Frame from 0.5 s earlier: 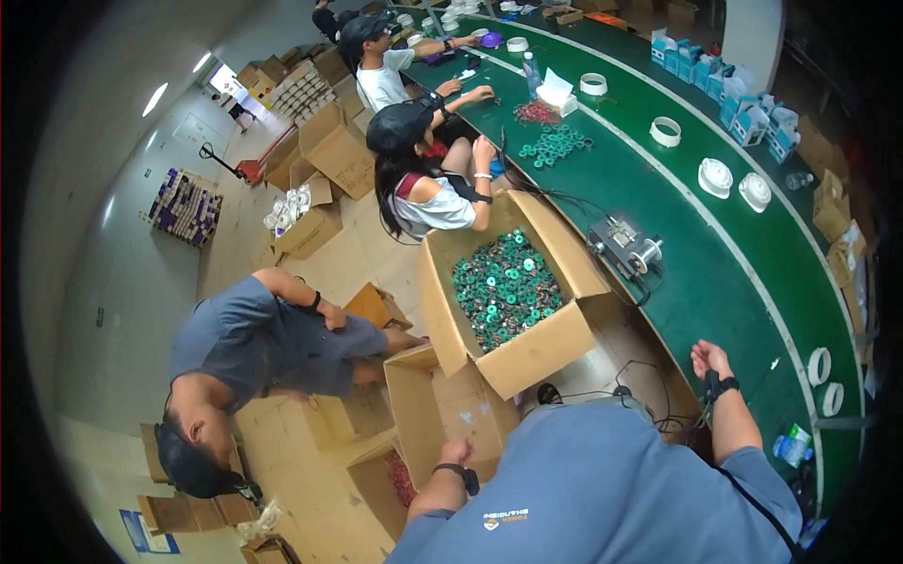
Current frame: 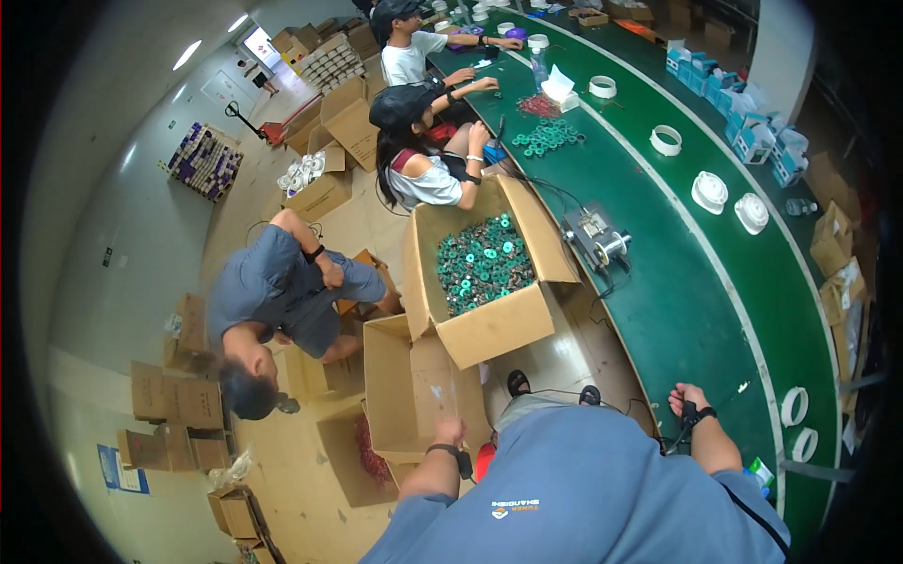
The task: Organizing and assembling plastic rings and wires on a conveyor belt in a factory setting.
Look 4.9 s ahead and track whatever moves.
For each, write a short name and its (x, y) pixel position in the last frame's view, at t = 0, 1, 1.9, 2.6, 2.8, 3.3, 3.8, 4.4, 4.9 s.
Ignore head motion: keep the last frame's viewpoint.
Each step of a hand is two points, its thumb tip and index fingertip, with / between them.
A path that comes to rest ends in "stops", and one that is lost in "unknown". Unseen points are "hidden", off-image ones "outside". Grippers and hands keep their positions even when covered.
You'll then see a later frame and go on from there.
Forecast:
left hand: (459, 418)/(464, 421) (469, 463)/(474, 463) (419, 404)/(423, 406) (429, 392)/(434, 395) (426, 393)/(430, 393) (428, 403)/(432, 404) (412, 384)/(416, 388) (452, 373)/(454, 377) (525, 374)/(525, 378)
right hand: (680, 385)/(677, 387) (689, 389)/(686, 391) (634, 394)/(634, 395) (618, 375)/(617, 374) (619, 382)/(618, 382) (618, 392)/(616, 396) (698, 348)/(711, 352) (676, 394)/(675, 391) (691, 405)/(691, 399)

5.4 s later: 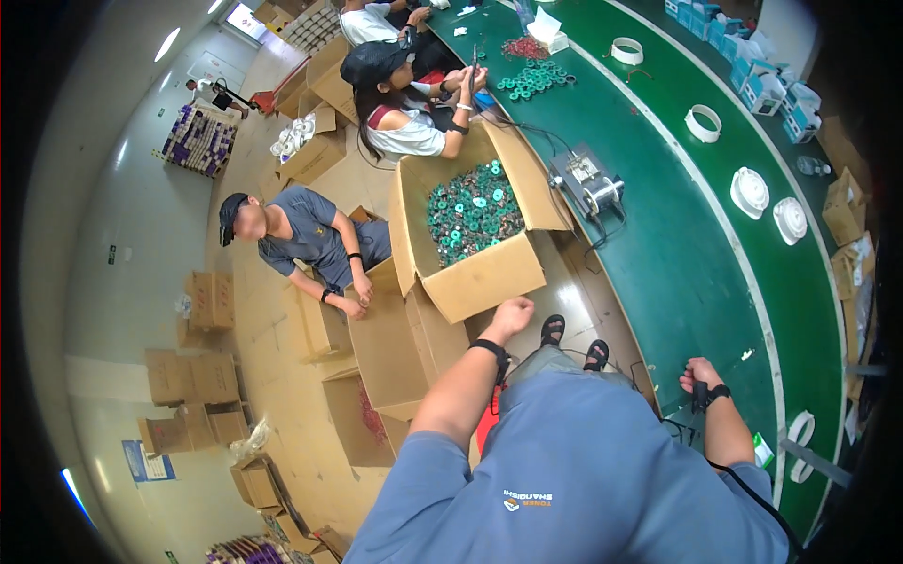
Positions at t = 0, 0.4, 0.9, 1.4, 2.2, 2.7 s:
left hand: (530, 307)/(529, 306) (545, 283)/(546, 282) (540, 278)/(540, 280) (621, 271)/(621, 266) (662, 242)/(663, 203) (663, 254)/(658, 210)
right hand: (687, 365)/(688, 359) (687, 368)/(687, 366) (644, 449)/(643, 447) (724, 423)/(724, 417) (785, 252)/(783, 246) (729, 186)/(731, 168)

